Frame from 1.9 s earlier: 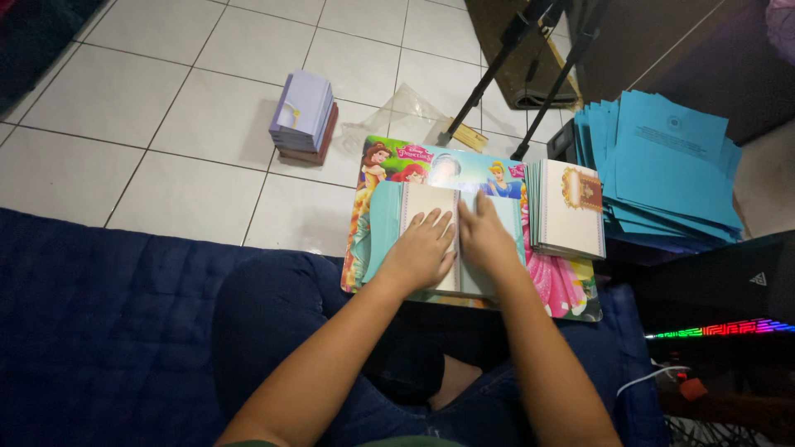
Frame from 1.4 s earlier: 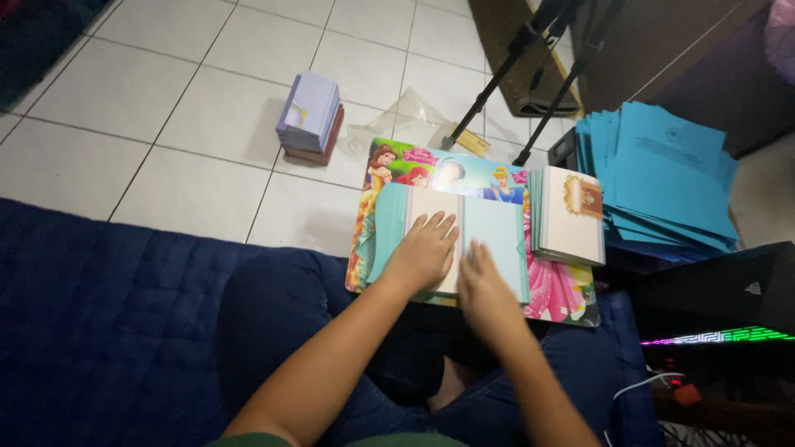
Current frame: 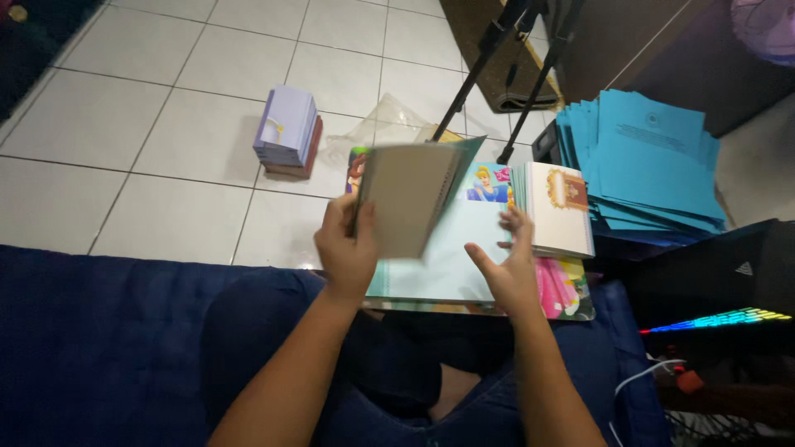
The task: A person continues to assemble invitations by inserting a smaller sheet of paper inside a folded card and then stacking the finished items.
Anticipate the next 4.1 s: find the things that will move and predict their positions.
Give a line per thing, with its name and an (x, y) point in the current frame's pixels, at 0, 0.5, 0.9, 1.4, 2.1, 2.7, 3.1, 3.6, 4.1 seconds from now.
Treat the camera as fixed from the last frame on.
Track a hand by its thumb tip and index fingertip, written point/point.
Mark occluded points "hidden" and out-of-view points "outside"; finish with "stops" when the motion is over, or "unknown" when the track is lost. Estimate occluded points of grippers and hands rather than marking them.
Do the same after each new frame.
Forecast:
cream and teal invitation card: (410, 199) (418, 245) (421, 244) (409, 248) (408, 247) (409, 248) (411, 250) (411, 238) (565, 177)
left hand: (367, 204)/(360, 198) (443, 268)/(443, 232) (452, 288)/(442, 240) (436, 271)/(439, 241) (434, 248)/(430, 222) (431, 247)/(429, 221) (432, 248)/(429, 219) (428, 289)/(435, 285) (404, 226)/(413, 209)
right hand: (468, 246)/(511, 209) (454, 263)/(463, 243) (464, 256)/(461, 239) (449, 290)/(446, 260) (442, 264)/(440, 240) (449, 266)/(440, 244) (459, 319)/(450, 294) (467, 276)/(457, 240) (578, 220)/(578, 217)

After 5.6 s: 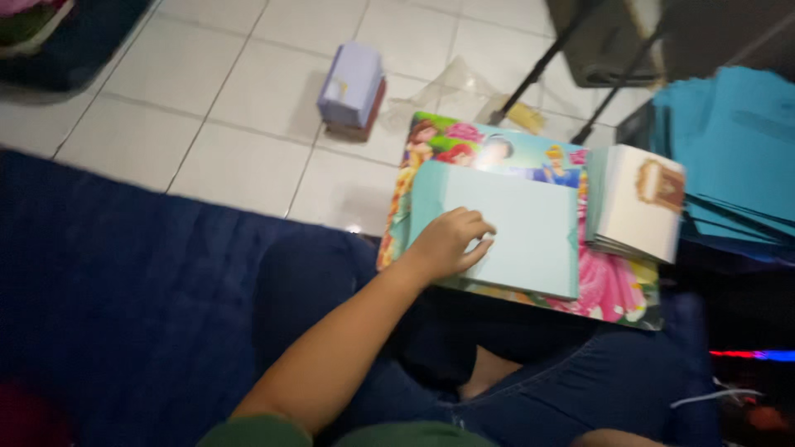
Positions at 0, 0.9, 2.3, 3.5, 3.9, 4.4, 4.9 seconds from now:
cream and teal invitation card: (503, 230) (503, 230) (526, 226) (482, 220) (490, 214) (488, 223) (473, 222)
left hand: (490, 241)/(492, 236) (498, 286)/(508, 252) (496, 281)/(501, 248) (462, 226)/(436, 223) (493, 239)/(504, 225) (493, 246)/(504, 225) (493, 247)/(502, 217)
right hand: (591, 279)/(589, 269) (556, 258)/(574, 251) (562, 251)/(563, 228) (460, 309)/(464, 259) (458, 308)/(466, 272) (503, 284)/(505, 248) (506, 243)/(507, 216)

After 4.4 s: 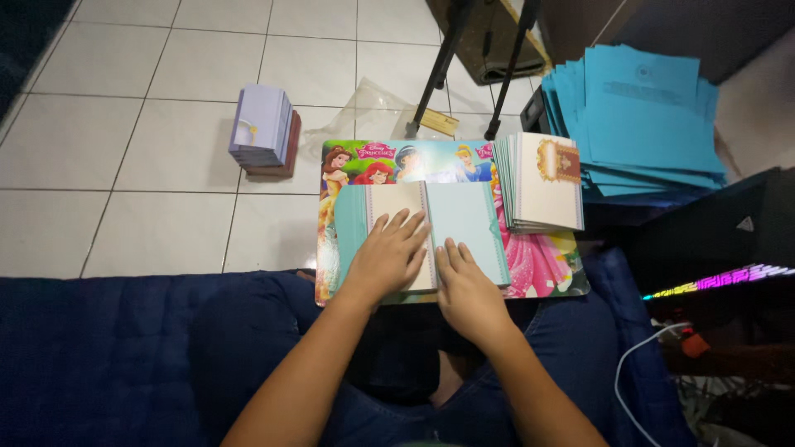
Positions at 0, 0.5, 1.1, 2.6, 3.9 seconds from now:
left hand: (426, 252)/(432, 229) (426, 252)/(429, 222) (426, 250)/(424, 217) (413, 240)/(420, 213) (411, 247)/(405, 211)
right hand: (444, 286)/(438, 250) (437, 246)/(434, 219) (433, 247)/(426, 212) (458, 235)/(434, 238) (433, 263)/(443, 232)

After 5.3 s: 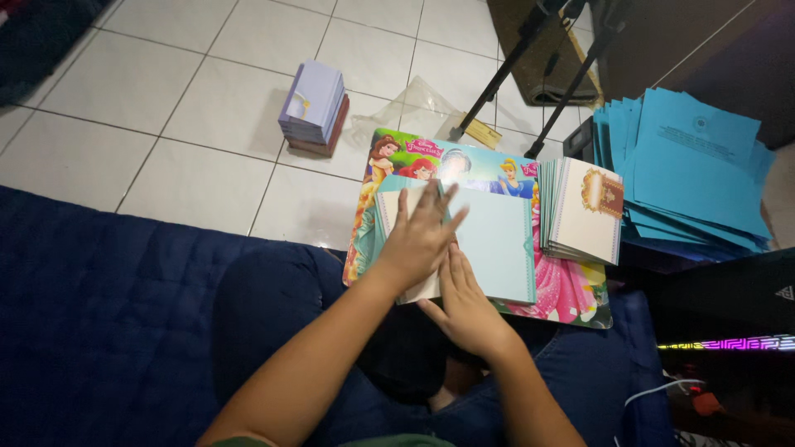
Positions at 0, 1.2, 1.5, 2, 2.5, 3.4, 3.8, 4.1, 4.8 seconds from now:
cream and teal invitation card: (415, 242) (425, 242) (425, 243) (424, 245) (423, 243) (529, 167) (583, 211) (583, 213) (590, 211)
cream and teal invitation card: (493, 243) (493, 243) (493, 243) (493, 243) (493, 243) (493, 243) (493, 243) (493, 243) (478, 236)
left hand: (450, 238)/(467, 210) (444, 238)/(438, 204) (443, 238)/(433, 202) (446, 237)/(433, 198) (456, 314)/(467, 270) (433, 221)/(432, 185) (474, 278)/(481, 250) (468, 300)/(481, 253) (477, 284)/(476, 256)
right hand: (414, 302)/(444, 256) (449, 224)/(444, 199) (447, 214)/(441, 191) (462, 312)/(466, 281) (468, 267)/(471, 282) (561, 223)/(565, 214) (602, 249)/(614, 238) (593, 254)/(610, 260) (565, 234)/(531, 236)

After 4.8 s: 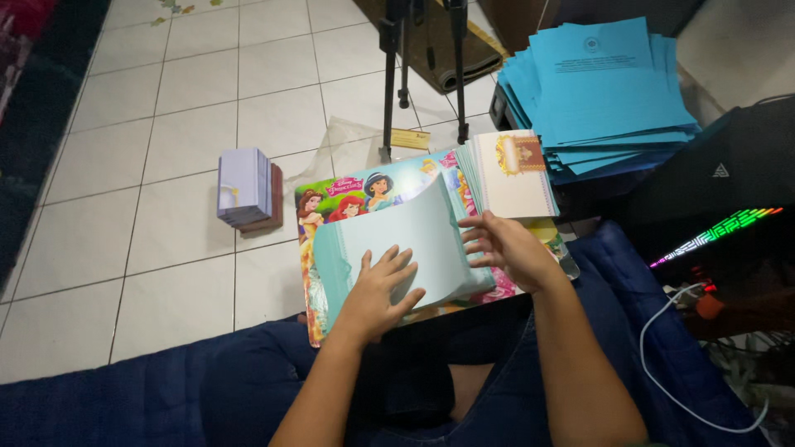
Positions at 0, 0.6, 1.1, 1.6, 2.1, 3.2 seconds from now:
cream and teal invitation card: (397, 252) (387, 252) (374, 260) (365, 259) (365, 262) (367, 266)
left hand: (424, 293)/(418, 265) (426, 297)/(415, 259) (393, 272)/(397, 247) (373, 269)/(356, 280) (368, 272)/(364, 274) (409, 267)/(409, 243)
right hand: (483, 212)/(460, 224) (457, 229)/(417, 257) (394, 322)/(395, 299) (403, 336)/(394, 295) (410, 341)/(385, 302) (413, 287)/(411, 263)

